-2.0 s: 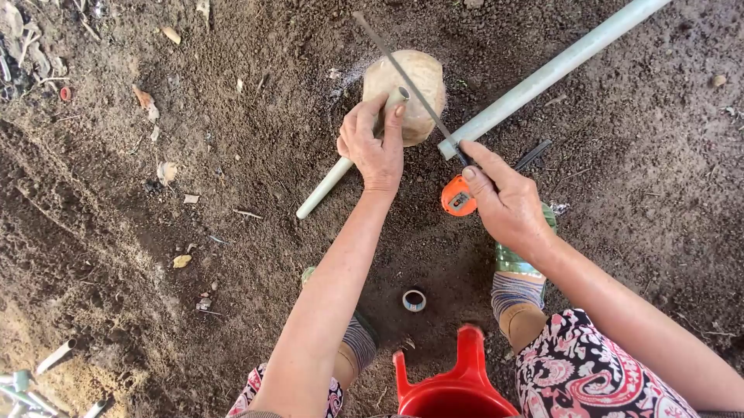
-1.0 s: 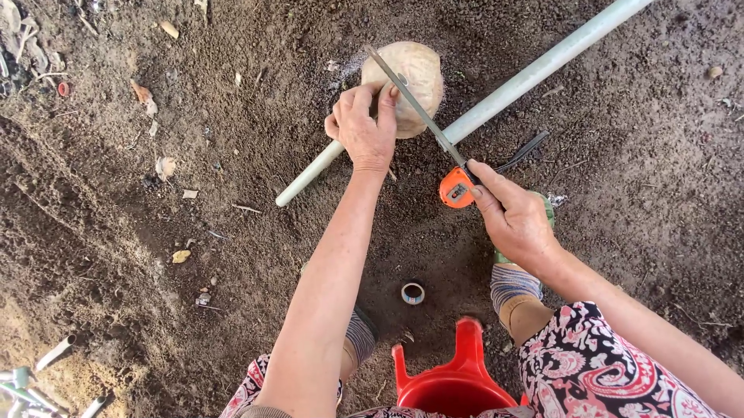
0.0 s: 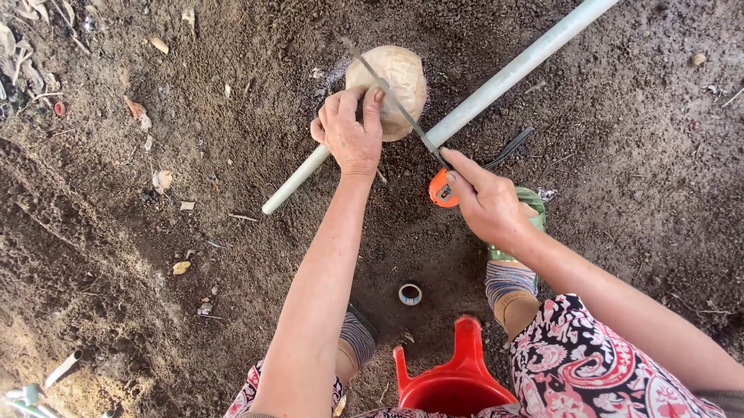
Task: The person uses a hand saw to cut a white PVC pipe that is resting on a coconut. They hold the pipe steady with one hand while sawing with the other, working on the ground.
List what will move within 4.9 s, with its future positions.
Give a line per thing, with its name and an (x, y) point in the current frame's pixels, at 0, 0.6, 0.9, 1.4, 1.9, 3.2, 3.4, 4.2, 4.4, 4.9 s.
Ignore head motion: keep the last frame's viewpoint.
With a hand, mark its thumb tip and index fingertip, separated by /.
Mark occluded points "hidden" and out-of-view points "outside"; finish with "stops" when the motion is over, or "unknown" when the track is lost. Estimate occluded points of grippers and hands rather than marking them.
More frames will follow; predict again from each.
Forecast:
hand saw with black handle: (415, 123) (417, 129) (391, 96) (397, 96) (410, 119) (405, 116) (406, 114) (401, 109) (402, 99) (403, 113)
right hand: (452, 171)/(445, 147) (460, 178)/(454, 153) (428, 140)/(420, 114) (445, 151)/(438, 124) (453, 173)/(449, 147) (448, 177)/(443, 147) (446, 172)/(442, 144) (443, 160)/(438, 136) (437, 149)/(434, 126) (447, 172)/(443, 144)

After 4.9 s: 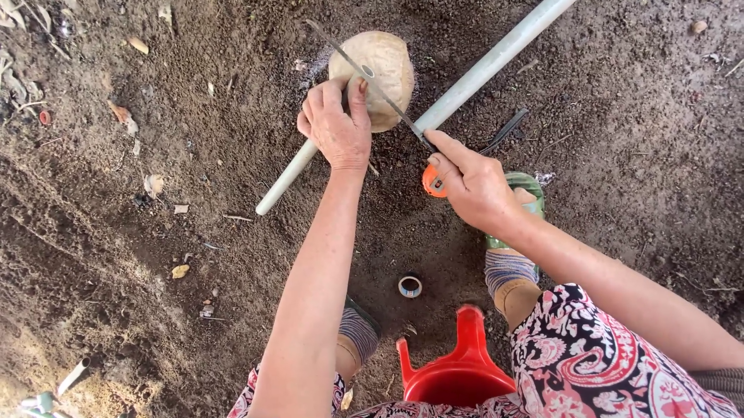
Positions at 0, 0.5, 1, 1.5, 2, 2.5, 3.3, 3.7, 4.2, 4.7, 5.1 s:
short white PVC pipe: (309, 147) (310, 147) (310, 147) (314, 147) (301, 132) (310, 139) stops
hand saw with black handle: (388, 101) (385, 89) (380, 81) (391, 72) (405, 91) (401, 100) (389, 80) (399, 102) (388, 74) (394, 85) (407, 104)
left hand: (359, 84)/(351, 84) (362, 83)/(351, 84) (362, 83)/(351, 80) (366, 86)/(344, 82) (361, 76)/(348, 72) (359, 74)/(351, 76) (348, 72)/(350, 79) stops
right hand: (437, 161)/(432, 132) (435, 153)/(431, 125) (421, 136)/(417, 112) (438, 123)/(431, 99) (447, 145)/(443, 118) (451, 151)/(444, 127) (425, 131)/(423, 108) (446, 163)/(440, 134) (425, 118)/(418, 94) (437, 135)/(430, 115) (458, 164)/(451, 137)

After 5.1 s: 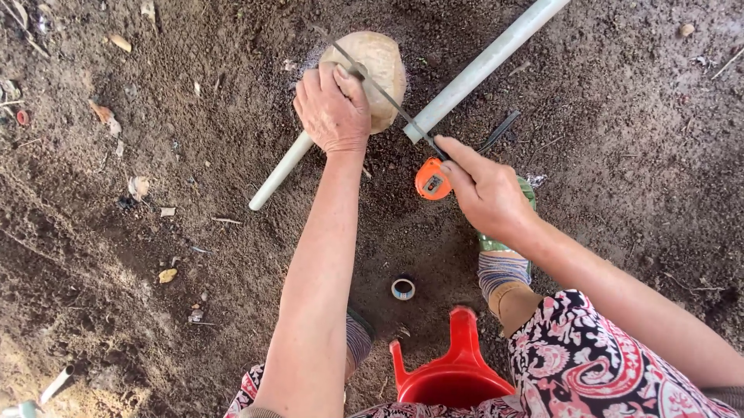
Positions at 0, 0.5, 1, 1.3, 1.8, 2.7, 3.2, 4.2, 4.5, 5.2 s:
short white PVC pipe: (303, 142) (304, 142) (313, 145) (303, 152) (311, 180) (217, 158) (283, 185) (278, 156) (280, 157) (280, 142)
hand saw with black handle: (396, 106) (402, 81) (401, 100) (423, 102) (428, 97) (431, 70) (393, 93) (402, 110) (409, 95) (404, 91)
left hand: (337, 72)/(340, 80) (338, 71)/(340, 77) (331, 74)/(334, 71) (337, 75)/(335, 80) (337, 178)/(326, 153) (134, 163)/(145, 153) (219, 197)/(235, 191) (367, 98)/(345, 98) (373, 97)/(349, 89) (382, 127)/(327, 61)
right hand: (448, 167)/(441, 140) (442, 144)/(439, 111) (449, 159)/(444, 134) (451, 152)/(451, 125) (456, 153)/(457, 125) (430, 153)/(420, 137) (380, 170)/(367, 148) (430, 143)/(423, 107) (444, 146)/(435, 118) (449, 151)/(434, 128)

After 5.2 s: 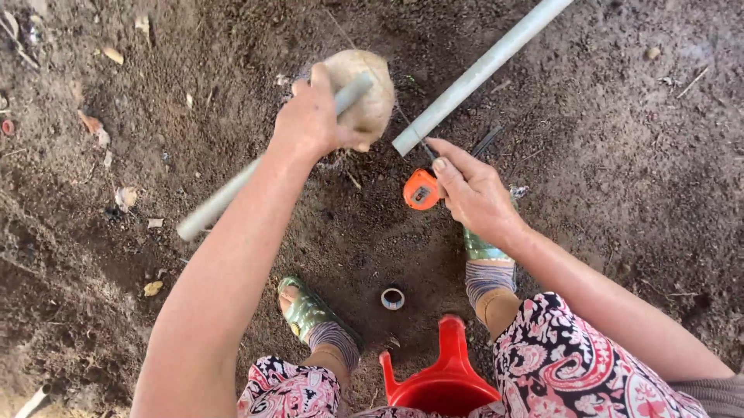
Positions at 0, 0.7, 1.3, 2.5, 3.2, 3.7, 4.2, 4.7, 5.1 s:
short white PVC pipe: (277, 154) (287, 160) stops
hand saw with black handle: (398, 107) (401, 108) (404, 115) (392, 100) (381, 87) (384, 90) (383, 90) (384, 89) (390, 94)
left hand: (376, 140)/(323, 77) (372, 156)/(325, 59) (369, 157)/(368, 68) (367, 157)/(367, 66) (374, 153)/(330, 62) (374, 153)/(328, 60) (368, 157)/(359, 62) (373, 152)/(318, 55) (377, 150)/(323, 58)
right hand: (441, 163)/(426, 142) (445, 167)/(432, 143) (448, 168)/(435, 147) (435, 155)/(425, 136) (417, 132)/(407, 111) (419, 134)/(410, 112) (416, 132)/(411, 109) (418, 132)/(410, 112) (421, 136)/(415, 113)

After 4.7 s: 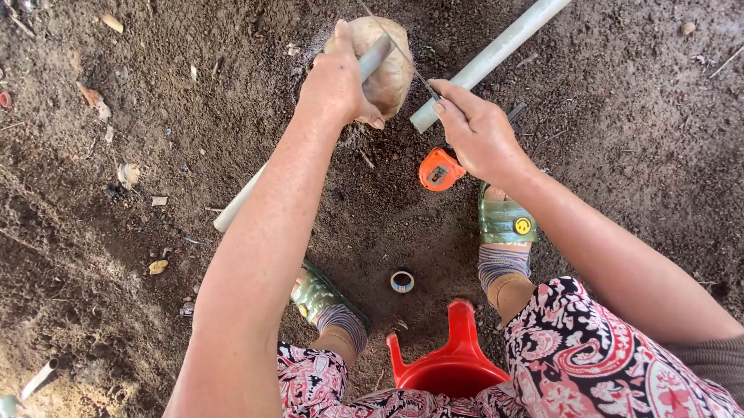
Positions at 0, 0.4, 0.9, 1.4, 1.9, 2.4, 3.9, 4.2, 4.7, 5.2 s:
hand saw with black handle: (406, 58) (411, 64) (414, 72) (414, 72) (413, 70) (404, 57) (397, 49) (402, 56) (396, 49) (399, 49)
left hand: (390, 127)/(334, 21) (394, 125)/(339, 24) (388, 131)/(371, 28) (388, 126)/(333, 22) (389, 129)/(338, 22) (390, 125)/(334, 19) (385, 130)/(368, 28) (381, 130)/(382, 33) stops
right hand: (441, 105)/(432, 84) (444, 109)/(437, 85) (448, 123)/(439, 97) (449, 122)/(440, 96) (446, 119)/(439, 94) (436, 100)/(427, 78) (428, 94)/(423, 70) (437, 104)/(430, 78) (428, 92)/(423, 68) (429, 90)/(421, 69)

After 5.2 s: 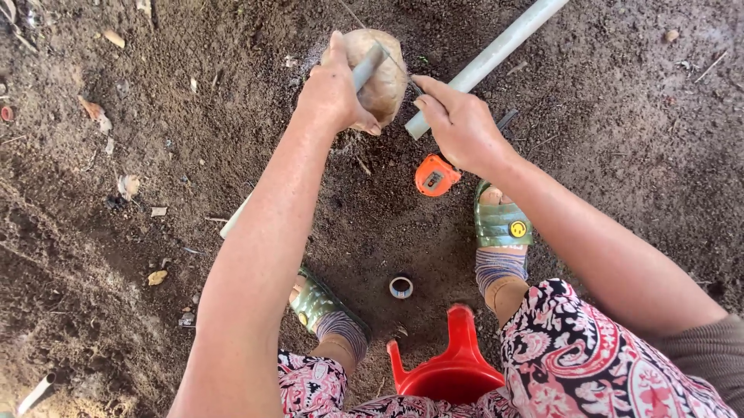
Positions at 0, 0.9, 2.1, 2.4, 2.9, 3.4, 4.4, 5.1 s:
hand saw with black handle: (393, 59) (397, 65) (404, 76) (398, 67) (396, 66) (406, 74) stops
left hand: (377, 137)/(377, 44) (381, 137)/(372, 39) (380, 135)/(379, 45) (387, 134)/(329, 33) (386, 133)/(335, 35) (384, 133)/(331, 31) (384, 132)/(337, 39) (384, 136)/(364, 41)
right hand: (423, 98)/(415, 78) (429, 106)/(424, 83) (441, 124)/(432, 100) (431, 109)/(425, 85) (429, 109)/(424, 84) (439, 120)/(431, 95) (439, 125)/(431, 100) (436, 127)/(432, 99)

